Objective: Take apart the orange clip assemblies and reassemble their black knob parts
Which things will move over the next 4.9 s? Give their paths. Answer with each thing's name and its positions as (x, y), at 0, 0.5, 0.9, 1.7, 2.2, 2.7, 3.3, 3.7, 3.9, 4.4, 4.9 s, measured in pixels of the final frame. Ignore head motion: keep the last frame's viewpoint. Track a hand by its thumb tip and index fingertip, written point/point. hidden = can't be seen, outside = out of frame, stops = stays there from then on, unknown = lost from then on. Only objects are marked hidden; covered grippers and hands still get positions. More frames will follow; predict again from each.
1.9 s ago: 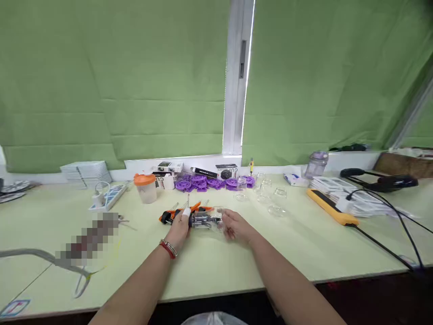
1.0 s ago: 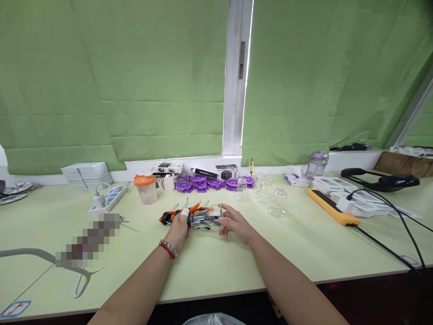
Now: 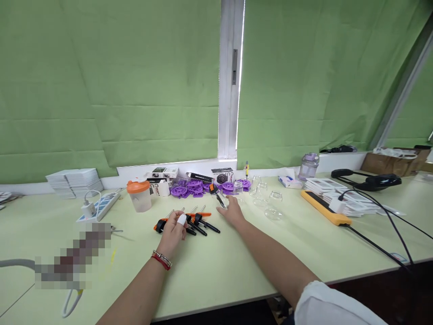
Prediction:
clear glass bottle: (238, 191) (238, 191) (238, 191) (239, 192) (236, 191) (210, 225) (207, 230) (208, 226) (208, 227) (209, 226) (205, 223)
black and orange pump head: (199, 219) (199, 219) (199, 219) (189, 228) (185, 225) (187, 226) (189, 230) (189, 228) (189, 228) (190, 228) (187, 226)
left hand: (186, 216)/(185, 215) (187, 217)/(186, 217) (186, 217)/(185, 220) (185, 214)/(186, 224) (181, 212)/(182, 223) (183, 213)/(185, 223) (187, 216)/(190, 225) (188, 215)/(190, 224) stops
right hand: (218, 207)/(225, 196) (215, 202)/(225, 195) (211, 226)/(212, 227) (234, 197)/(247, 186) (234, 202)/(240, 188) (224, 234)/(211, 214) (214, 226)/(214, 217) (219, 217)/(215, 212) (219, 212)/(214, 225) (222, 209)/(214, 227) (218, 220)/(213, 211)

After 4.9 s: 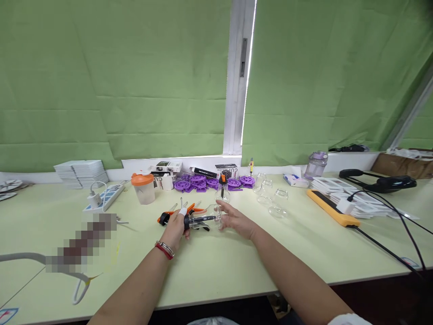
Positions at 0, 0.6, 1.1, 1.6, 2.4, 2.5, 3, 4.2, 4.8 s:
clear glass bottle: (209, 218) (210, 222) (209, 220) (210, 222) (210, 224) (211, 224) (211, 224) (237, 193) (238, 194)
black and orange pump head: (190, 220) (191, 222) (191, 222) (191, 222) (191, 223) (191, 223) (193, 223) (238, 181) (238, 180)
right hand: (221, 215)/(216, 207) (224, 206)/(216, 218) (220, 217)/(217, 205) (220, 214)/(215, 212) (218, 219)/(216, 214) (218, 218)/(215, 215) (216, 223)/(213, 206) (234, 196)/(245, 189) (266, 208)/(291, 193)

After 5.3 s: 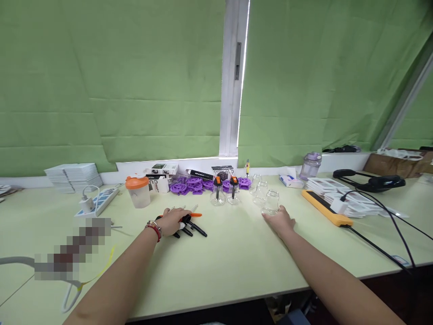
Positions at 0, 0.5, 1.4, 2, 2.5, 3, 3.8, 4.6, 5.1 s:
clear glass bottle: (271, 203) (277, 200) (230, 223) (229, 228) (226, 231) (218, 233) (215, 232) stops
black and orange pump head: (188, 218) (189, 218) (189, 217) (180, 224) (183, 230) (195, 233) stops
right hand: (264, 212)/(278, 205) (267, 208)/(284, 203) (228, 239)/(235, 216) (237, 244)/(234, 215) (238, 244)/(230, 218) (230, 247)/(225, 217) (227, 230)/(225, 212) (225, 237)/(225, 215) (225, 233)/(224, 215)

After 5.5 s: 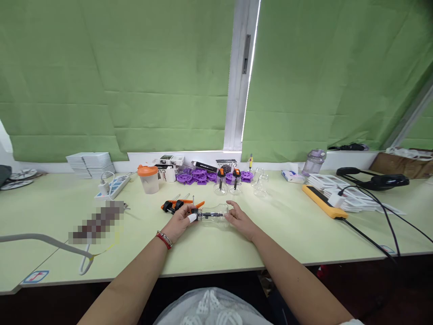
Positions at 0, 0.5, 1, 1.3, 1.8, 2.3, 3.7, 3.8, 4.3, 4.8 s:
right hand: (227, 214)/(226, 203) (228, 211)/(225, 201) (229, 209)/(223, 207) (226, 219)/(225, 204) (227, 216)/(226, 201) (227, 215)/(224, 205) (229, 211)/(224, 203) (228, 215)/(224, 202) (226, 220)/(223, 205) (225, 223)/(226, 203)

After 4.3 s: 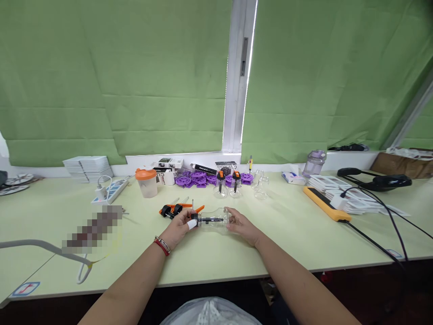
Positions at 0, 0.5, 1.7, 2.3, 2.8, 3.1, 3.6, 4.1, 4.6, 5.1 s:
clear glass bottle: (216, 219) (217, 219) (217, 219) (216, 219) (217, 220) (216, 220) (216, 220) (216, 220) (216, 220) (225, 214)
black and orange pump head: (197, 218) (197, 218) (197, 218) (196, 218) (197, 218) (197, 218) (197, 219) (196, 219) (196, 218) (216, 202)
left hand: (199, 221)/(198, 214) (199, 220)/(198, 213) (199, 221)/(199, 214) (199, 221)/(198, 215) (199, 221)/(199, 215) (200, 221)/(198, 215) (200, 221)/(199, 215) (200, 222)/(198, 217) (200, 221)/(199, 214) (201, 223)/(202, 200)

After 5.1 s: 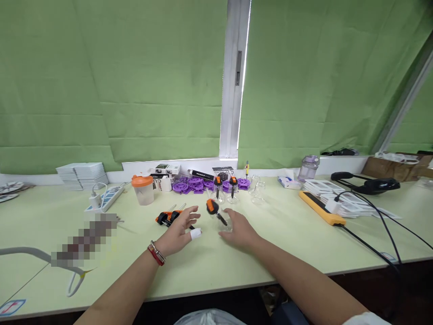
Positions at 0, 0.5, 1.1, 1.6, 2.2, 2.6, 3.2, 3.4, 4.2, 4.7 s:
clear glass bottle: (223, 221) (244, 199) (239, 194) stops
black and orange pump head: (213, 209) (245, 188) (241, 183) stops
clear glass bottle: (258, 193) (258, 193) (258, 193) (259, 192) (225, 201) (219, 213) (215, 223) stops
black and orange pump head: (175, 216) (175, 216) (175, 216) (179, 211) (185, 204) (183, 208) (187, 221) (190, 222) (193, 224) (193, 224)
left hand: (199, 230)/(199, 207) (170, 219)/(175, 210) (170, 224)/(183, 208) unknown
right hand: (222, 233)/(224, 211) (241, 206)/(249, 195) (246, 193)/(256, 186) (254, 199)/(267, 196) (235, 212)/(232, 191) (236, 225)/(226, 202) (231, 236)/(221, 211) (228, 236)/(219, 211) (221, 239)/(219, 213) (219, 240)/(220, 215)

